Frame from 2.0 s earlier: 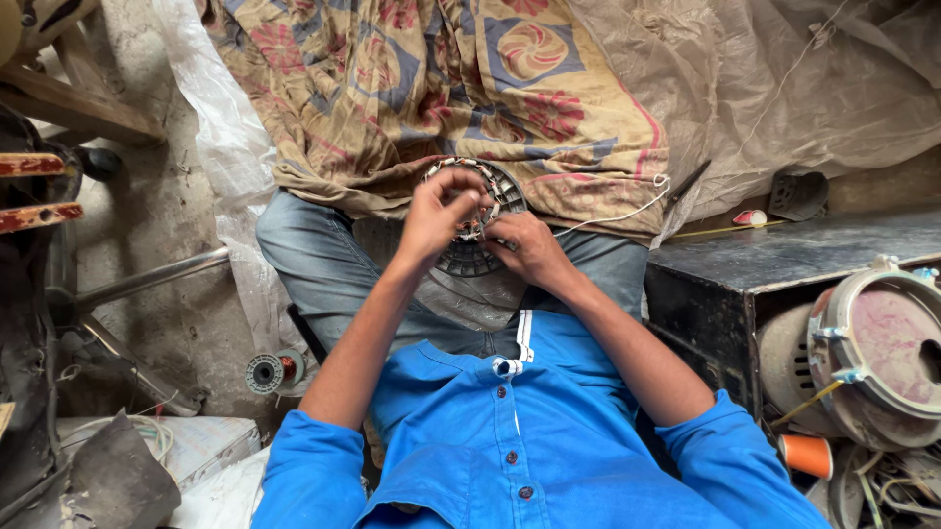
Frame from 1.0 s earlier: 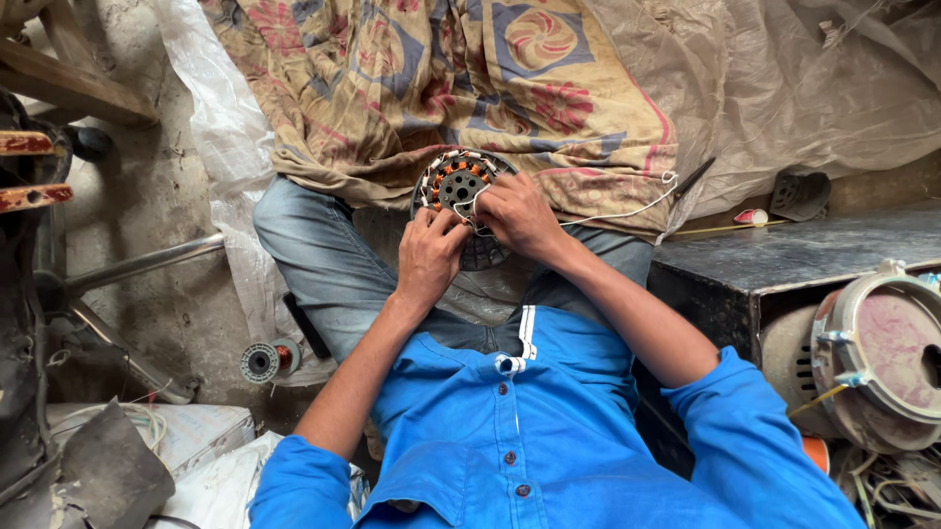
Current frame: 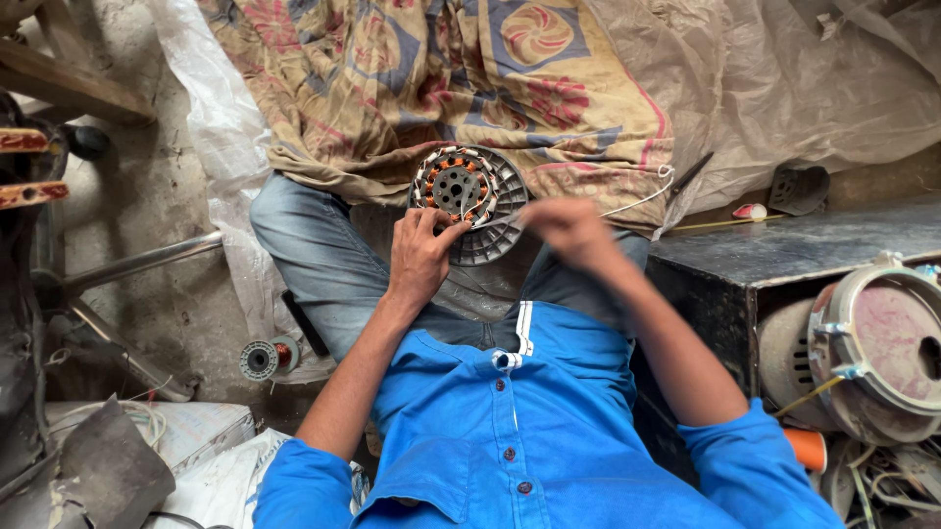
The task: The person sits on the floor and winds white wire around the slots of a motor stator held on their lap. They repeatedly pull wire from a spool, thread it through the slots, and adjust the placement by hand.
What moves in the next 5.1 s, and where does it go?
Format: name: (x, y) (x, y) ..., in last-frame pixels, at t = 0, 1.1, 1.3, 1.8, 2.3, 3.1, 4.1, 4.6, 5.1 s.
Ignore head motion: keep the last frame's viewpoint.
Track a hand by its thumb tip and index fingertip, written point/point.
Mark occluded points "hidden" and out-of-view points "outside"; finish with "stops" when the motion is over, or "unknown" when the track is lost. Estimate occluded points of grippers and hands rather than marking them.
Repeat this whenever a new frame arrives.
white binding cord: (617, 210) (583, 183) (582, 186) (585, 203) (574, 200) (584, 187) (582, 192) (549, 238) (474, 271)
left hand: (447, 243)/(466, 224) (451, 242)/(452, 230) (451, 240)/(452, 229) (450, 239)/(450, 229) (452, 247)/(448, 233) (447, 243)/(444, 234) (449, 236)/(441, 228) (479, 299)/(480, 290) (406, 304)/(419, 305)
right hand: (533, 224)/(525, 217) (484, 254)/(491, 245) (478, 255)/(484, 246) (478, 266)/(475, 262) (469, 268)/(476, 277) (463, 204)/(468, 221) (509, 281)/(513, 275) (623, 197)/(629, 186) (511, 272)/(512, 264)

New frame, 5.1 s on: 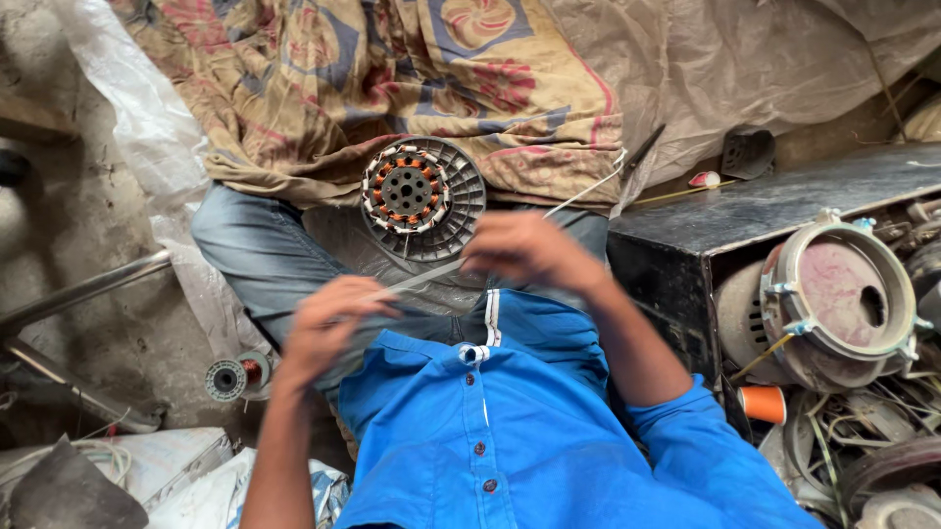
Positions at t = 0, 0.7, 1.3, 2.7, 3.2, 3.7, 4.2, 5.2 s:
white binding cord: (438, 272) (406, 251) (304, 256) (266, 250) (270, 249) (262, 258) stops
left hand: (371, 311)/(385, 311) (358, 281)/(375, 283) (448, 290)/(437, 263) (425, 299)/(405, 243) (176, 267)/(185, 258) (430, 292)/(427, 260) (413, 308)/(410, 303) (205, 283)/(196, 248)
right hand: (475, 270)/(476, 261) (471, 238)/(472, 229) (437, 271)/(447, 258) (436, 274)/(441, 264) (539, 195)/(539, 182) (426, 289)/(422, 278) (489, 241)/(493, 237) (458, 254)/(459, 244)

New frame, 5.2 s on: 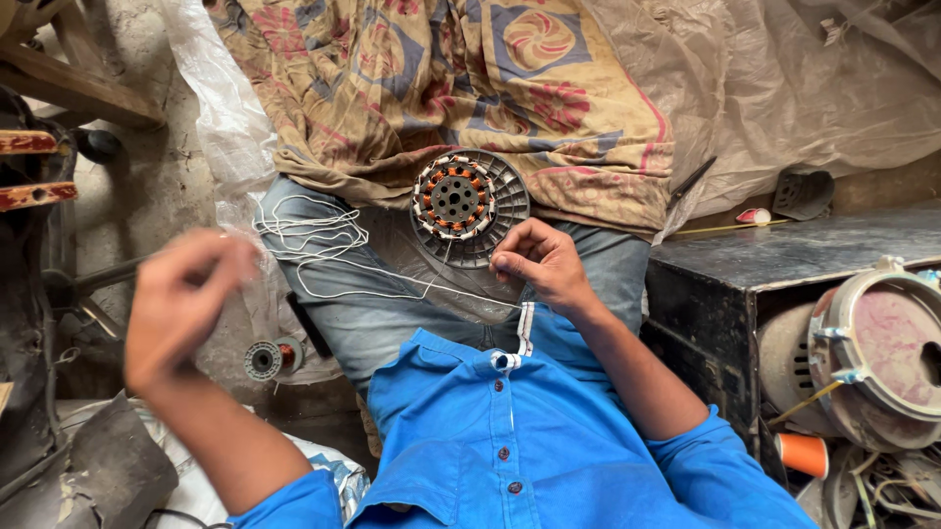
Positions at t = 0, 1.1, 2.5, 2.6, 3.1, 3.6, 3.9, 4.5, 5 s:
left hand: (266, 259)/(262, 226) (455, 230)/(451, 219) (457, 225)/(457, 217) (457, 227)/(458, 218) (438, 237)/(444, 222) (450, 238)/(446, 222) (456, 237)/(456, 221) (442, 247)/(440, 239) (451, 263)/(455, 266)
right hand: (499, 257)/(501, 247) (489, 219)/(491, 214) (491, 205)/(495, 201) (487, 201)/(489, 197) (469, 198)/(472, 195) (464, 202)/(469, 192) (465, 206)/(470, 196) (466, 236)/(462, 211) (492, 263)/(493, 252)

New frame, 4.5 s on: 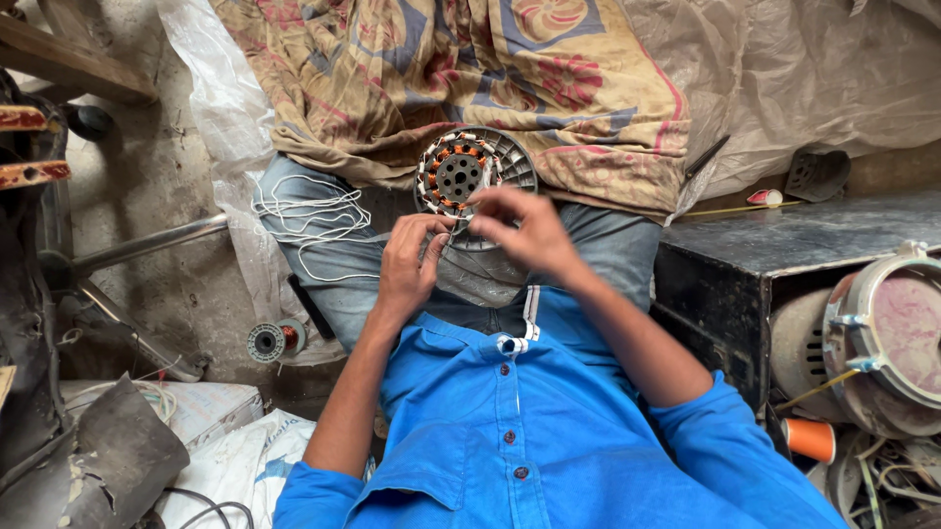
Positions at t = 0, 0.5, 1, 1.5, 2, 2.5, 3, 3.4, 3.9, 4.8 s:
white binding cord: (316, 219) (316, 229) (320, 224) (446, 209) (324, 221) (535, 200) (471, 220) (502, 226) (488, 224) (502, 202)
left hand: (448, 238)/(445, 230) (455, 254)/(460, 257) (442, 245)/(452, 244) (436, 230)/(429, 207) (445, 215)/(450, 202) (437, 225)/(438, 207) (446, 219)/(451, 206) (443, 222)/(449, 207) (447, 215)/(445, 195) (435, 222)/(434, 199)
right hand: (472, 227)/(468, 202) (497, 255)/(498, 244) (475, 260)/(468, 235) (722, 155)/(727, 139) (499, 241)/(512, 214) (901, 102)/outside (495, 233)/(505, 229) (675, 126)/(664, 124) (523, 229)/(531, 224) (576, 191)/(571, 185)

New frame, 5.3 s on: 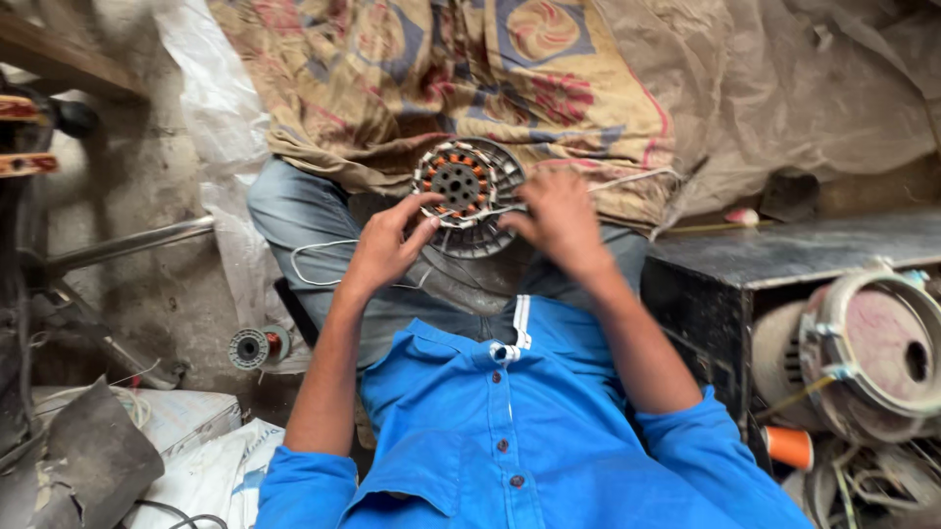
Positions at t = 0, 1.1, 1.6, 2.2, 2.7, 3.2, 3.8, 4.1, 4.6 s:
white binding cord: (493, 212) (570, 202) (565, 173) (604, 158) stops
left hand: (437, 222)/(439, 200) (439, 229)/(446, 210) (455, 225)/(467, 215) (460, 198)/(467, 184) (445, 232)/(448, 205) (451, 230)/(454, 207) stops
right hand: (509, 222)/(529, 199) (491, 232)/(494, 223) (625, 162)/(635, 133) (457, 237)/(462, 222) (470, 217)/(470, 210) (471, 200)/(472, 194) (465, 193)/(468, 186) (464, 191)/(466, 186) (488, 223)/(499, 181)

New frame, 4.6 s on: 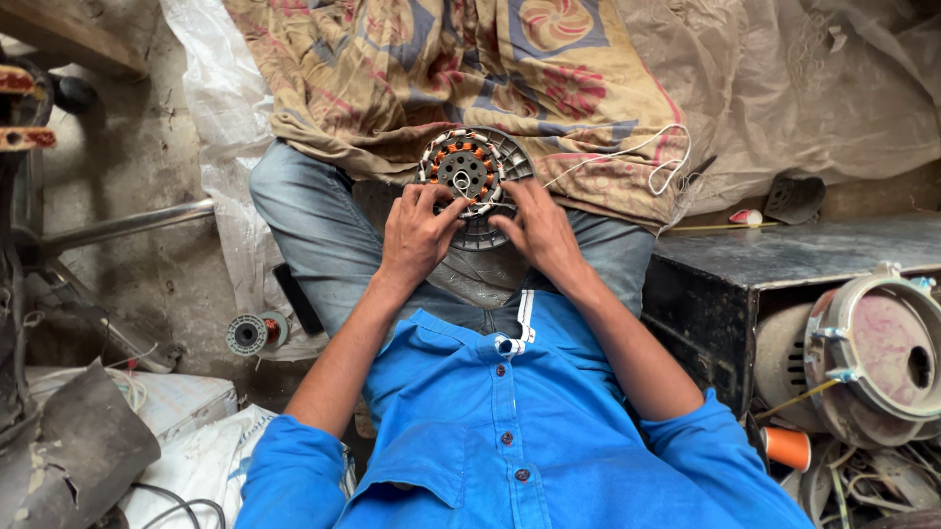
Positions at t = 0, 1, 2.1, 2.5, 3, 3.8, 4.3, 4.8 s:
white binding cord: (610, 154) (614, 202) (611, 213) (610, 217) (604, 208) (626, 180) (531, 178) (491, 186)
left hand: (459, 226)/(466, 199) (459, 224)/(465, 200) (456, 223)/(467, 201) (458, 223)/(458, 199) (456, 221)/(460, 192) (457, 220)/(458, 194) (445, 213)/(456, 209) (403, 201)/(405, 190)
right hand: (494, 221)/(507, 179) (479, 234)/(487, 230) (455, 261)/(458, 259) (449, 284)/(455, 280) (443, 296)/(467, 290) (438, 125)/(441, 143) (618, 157)/(607, 166) (554, 179)/(557, 168)

